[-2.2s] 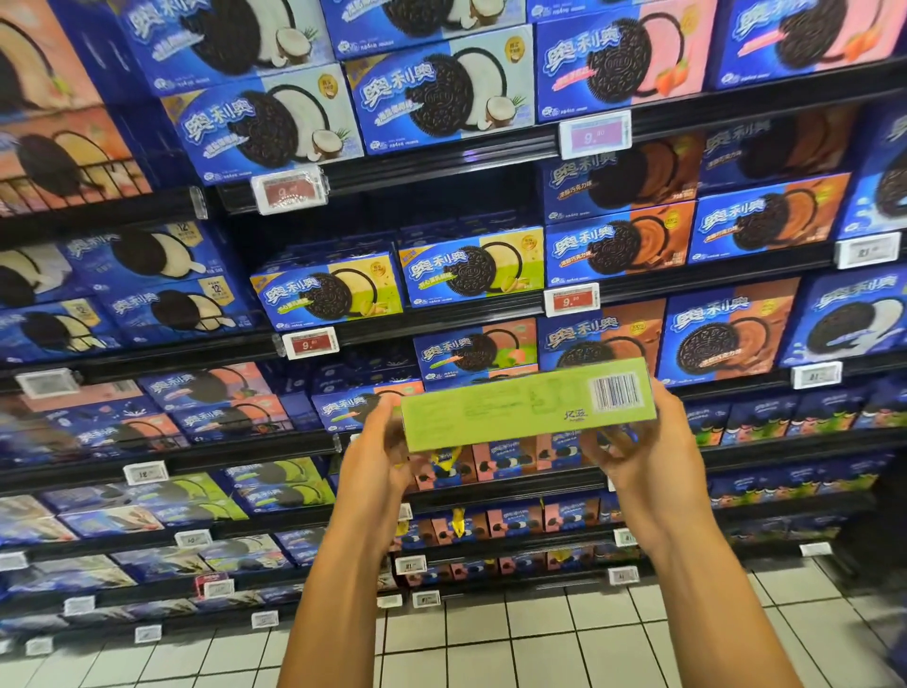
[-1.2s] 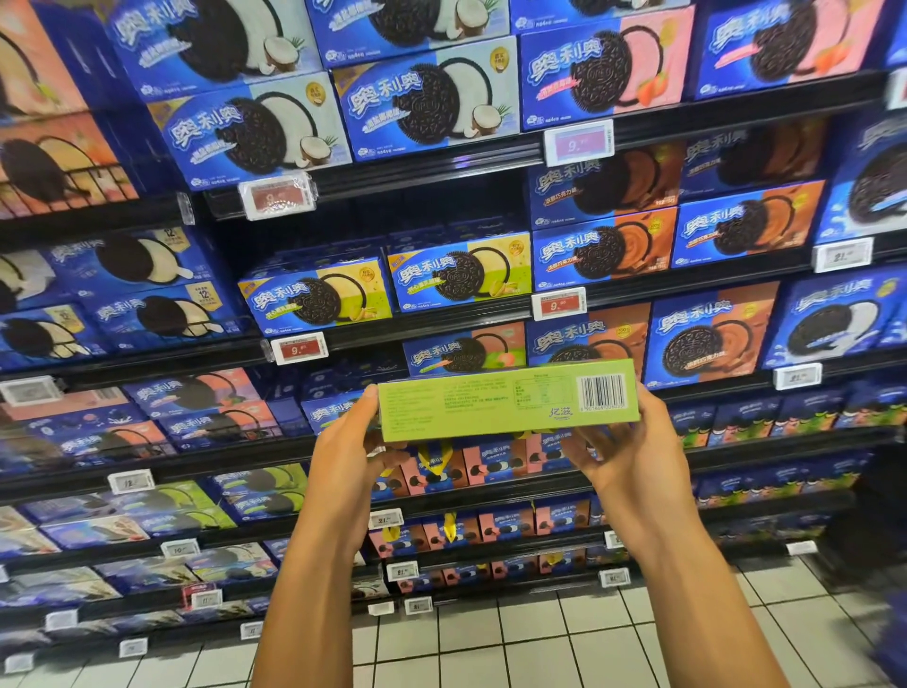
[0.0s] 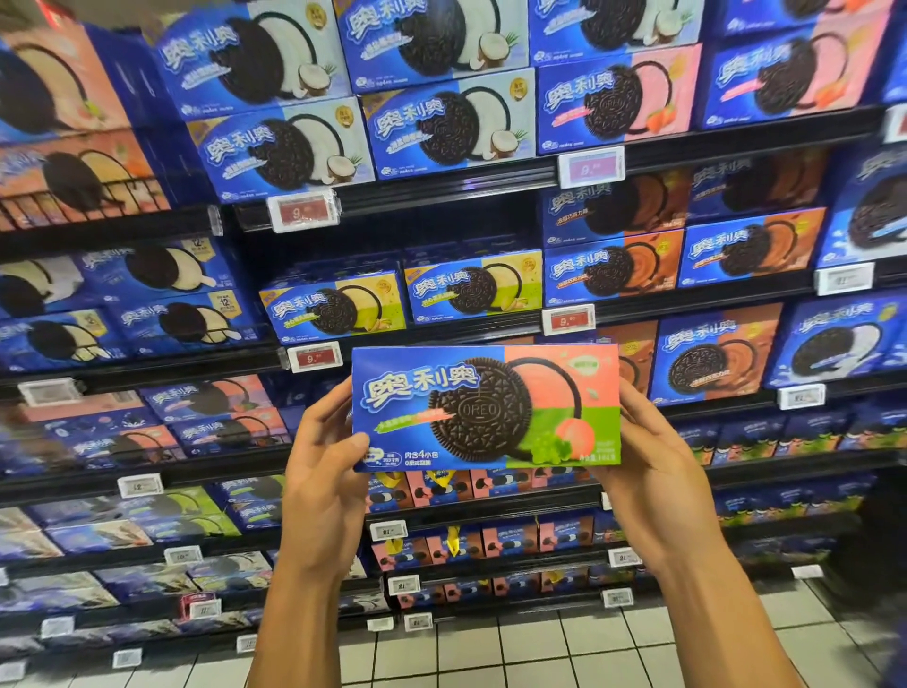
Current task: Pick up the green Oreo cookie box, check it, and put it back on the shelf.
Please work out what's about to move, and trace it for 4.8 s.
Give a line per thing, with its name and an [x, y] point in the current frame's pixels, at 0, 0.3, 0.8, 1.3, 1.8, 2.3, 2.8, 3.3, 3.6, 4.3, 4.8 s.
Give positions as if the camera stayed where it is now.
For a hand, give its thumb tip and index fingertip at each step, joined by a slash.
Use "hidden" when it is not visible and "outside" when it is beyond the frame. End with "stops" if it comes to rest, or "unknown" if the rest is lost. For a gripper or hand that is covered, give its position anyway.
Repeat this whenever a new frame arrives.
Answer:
green, pink and blue Oreo box: [486, 407] [494, 406] [505, 385] [513, 385] [539, 408] [552, 412] [541, 401] [529, 385] [522, 385] [488, 383] [479, 394]
left hand: [365, 441]/[361, 387] [384, 440]/[365, 384] [409, 443]/[342, 358] [420, 442]/[374, 367] [489, 455]/[444, 363] [555, 448]/[528, 372] [498, 432]/[477, 366] [424, 406]/[416, 365] [414, 409]/[412, 374] [479, 393]/[493, 368] [371, 398]/[425, 367]
right hand: [607, 417]/[596, 376] [625, 402]/[602, 370] [610, 413]/[614, 370] [615, 414]/[626, 369] [591, 435]/[610, 397] [590, 441]/[558, 432] [601, 431]/[584, 424] [651, 406]/[640, 372] [654, 400]/[618, 374] [519, 413]/[506, 368] [588, 397]/[611, 362]

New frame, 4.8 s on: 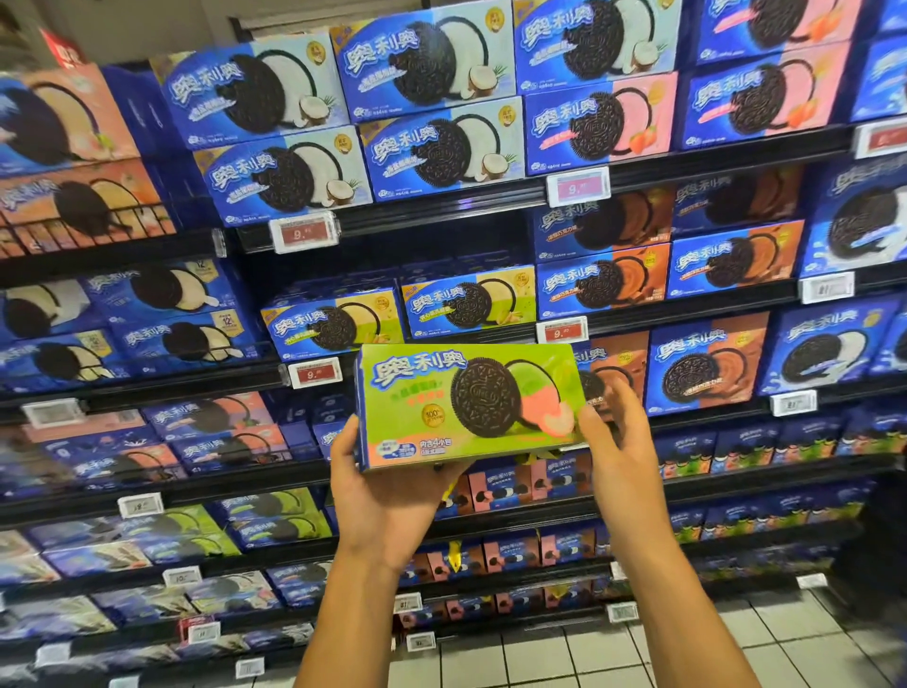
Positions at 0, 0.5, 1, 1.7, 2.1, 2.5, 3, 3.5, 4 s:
green, pink and blue Oreo box: [475, 404] [489, 397] [501, 397] [518, 397] [523, 404] [523, 390] [526, 396] [524, 383] [510, 381]
left hand: [371, 409]/[422, 380] [369, 412]/[374, 378] [376, 407]/[385, 371] [386, 389]/[430, 386] [399, 392]/[444, 395] [391, 395]/[399, 360] [402, 403]/[410, 369] [418, 417]/[396, 371] [400, 404]/[379, 364]
right hand: [580, 405]/[601, 371] [595, 402]/[601, 364] [607, 408]/[607, 365] [653, 384]/[604, 372] [661, 386]/[610, 379] [647, 392]/[620, 362] [626, 406]/[627, 363] [603, 419]/[639, 363] [599, 429]/[637, 370]

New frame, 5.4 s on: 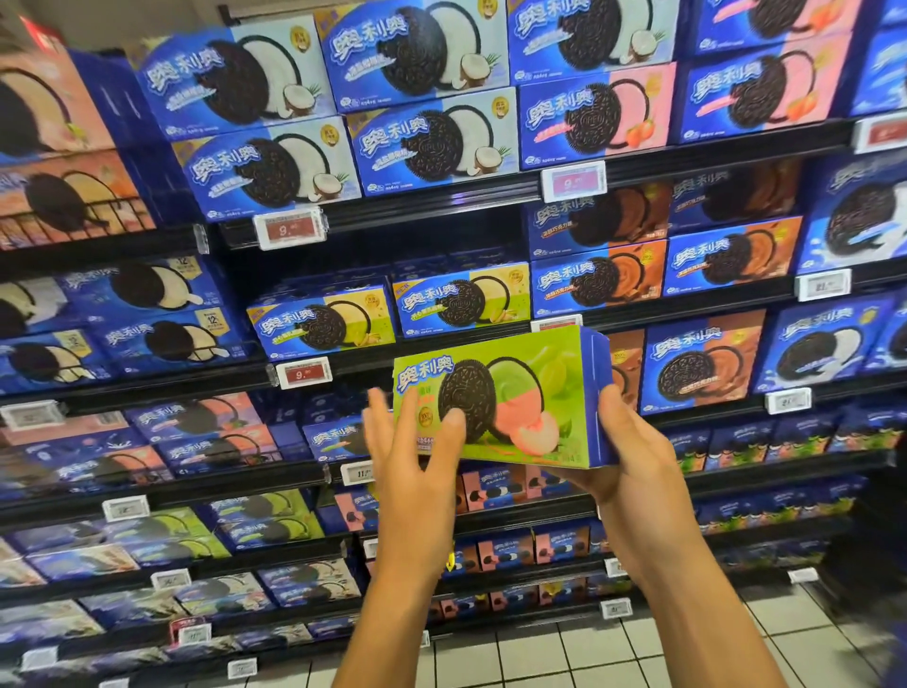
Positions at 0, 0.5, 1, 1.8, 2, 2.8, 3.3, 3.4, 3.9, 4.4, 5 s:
green, pink and blue Oreo box: [503, 397] [462, 403] [474, 404] [500, 418] [502, 449] [470, 484] [422, 475] [407, 472] [399, 440] [415, 425] [416, 422]
left hand: [467, 406]/[428, 371] [429, 408]/[448, 383] [360, 418]/[418, 385] [389, 439]/[392, 413] [394, 463]/[395, 434] [349, 507]/[342, 468] [285, 496]/[282, 458] [276, 484]/[275, 448] [281, 425]/[283, 413] [290, 410]/[289, 407] [297, 408]/[296, 398]
right hand: [600, 389]/[554, 382] [536, 407]/[504, 378] [572, 403]/[551, 381] [593, 423]/[595, 391] [584, 449]/[587, 422] [520, 479]/[523, 444] [433, 466]/[436, 432] [415, 459]/[416, 429] [387, 407]/[401, 397] [394, 396]/[400, 397] [386, 398]/[407, 380]

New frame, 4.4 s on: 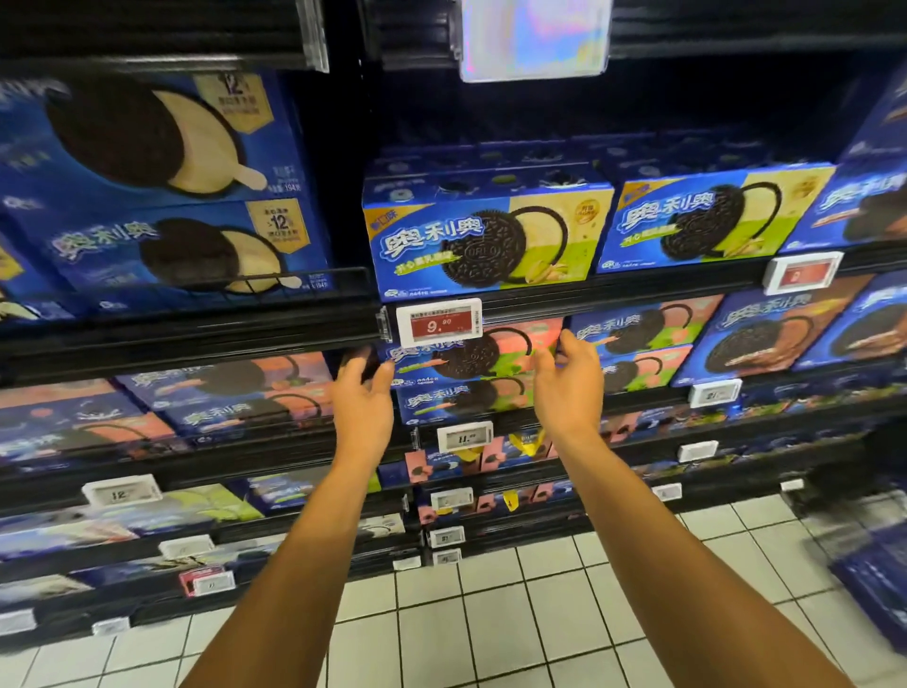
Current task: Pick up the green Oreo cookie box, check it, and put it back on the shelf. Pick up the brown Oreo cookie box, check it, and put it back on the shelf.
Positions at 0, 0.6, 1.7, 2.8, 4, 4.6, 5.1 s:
large brown and blue Oreo box: [864, 326] [864, 326] [864, 326] [858, 314] [897, 353] outside outside
left hand: [386, 366]/[390, 364] [398, 363]/[397, 349] [782, 504]/[791, 493] [898, 326]/[847, 303] outside outside outside
right hand: [547, 351]/[546, 350] [540, 355]/[560, 327] outside outside outside outside outside

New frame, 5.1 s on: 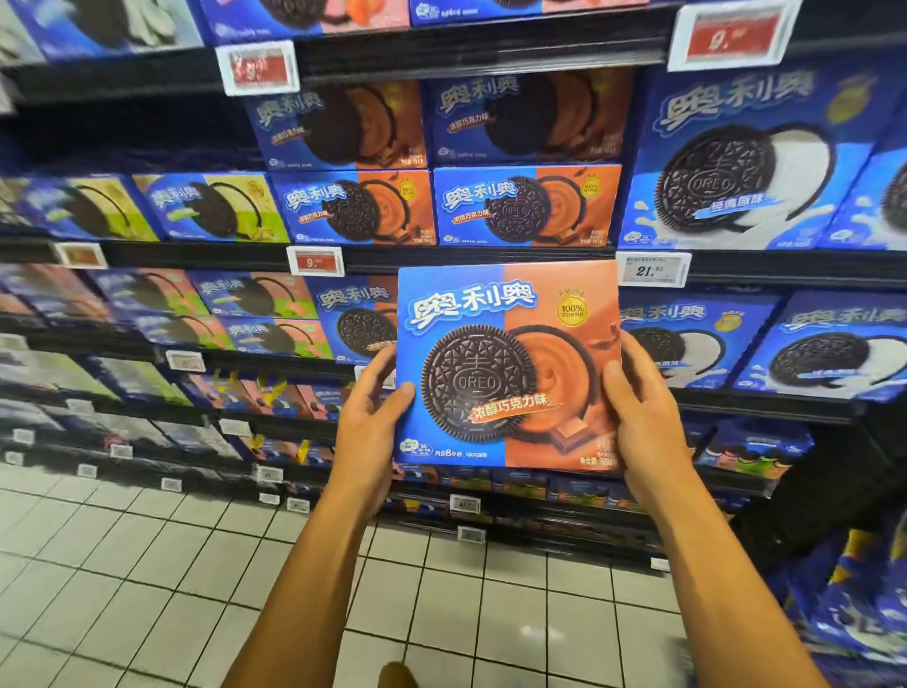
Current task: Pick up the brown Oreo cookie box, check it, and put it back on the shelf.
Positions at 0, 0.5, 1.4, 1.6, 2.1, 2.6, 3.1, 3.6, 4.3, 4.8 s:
large brown and blue Oreo box: [509, 366] [404, 322] [214, 351] [224, 369] [211, 386] [132, 385] [161, 391] [170, 392] [163, 385] [162, 405]
left hand: [406, 386]/[399, 347] [314, 357]/[317, 319] [183, 362]/[197, 319] [204, 390]/[207, 335] [190, 406]/[182, 352] [132, 384]/[152, 344] [156, 377]/[191, 348] [161, 387]/[181, 352] [205, 386]/[214, 365] [270, 390]/[297, 389]
right hand: [601, 359]/[601, 327] [523, 314]/[537, 270] [388, 375]/[364, 392] [377, 388]/[359, 394] [347, 397]/[346, 407] [308, 395]/[350, 359] [344, 396]/[346, 365] [364, 399]/[356, 360] [282, 397]/[303, 352] [135, 447]/[190, 372]

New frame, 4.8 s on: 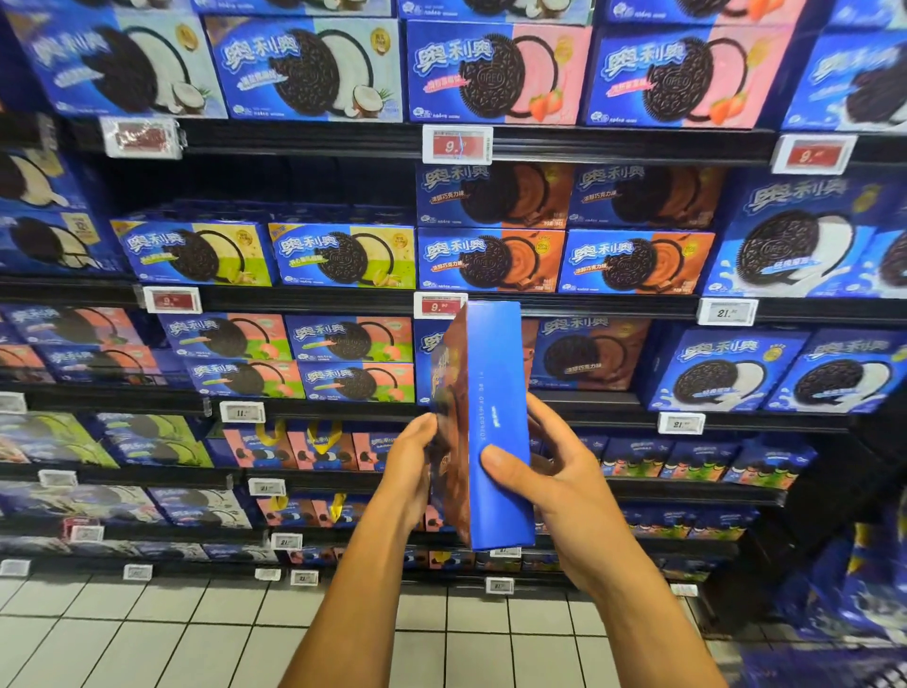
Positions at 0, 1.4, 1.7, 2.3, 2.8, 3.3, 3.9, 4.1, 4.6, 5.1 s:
large brown and blue Oreo box: [483, 423] [514, 405] [507, 395] [469, 427] [500, 423] [497, 411] [495, 415] [496, 415] [492, 420] [505, 383]
left hand: [437, 425]/[456, 423] [403, 403]/[406, 375] [494, 391]/[493, 369] [382, 425]/[420, 419] [385, 421]/[415, 403] [386, 404]/[410, 391] [399, 409]/[405, 383] [399, 409]/[407, 392] [396, 421]/[385, 385] [381, 428]/[386, 389]
right hand: [484, 460]/[503, 392] [624, 427]/[582, 408] [573, 412]/[550, 386] [551, 418]/[560, 379] [597, 414]/[569, 407] [591, 408]/[573, 388] [587, 417]/[574, 400] [589, 417]/[576, 394] [578, 428]/[573, 398] [562, 435]/[587, 393]

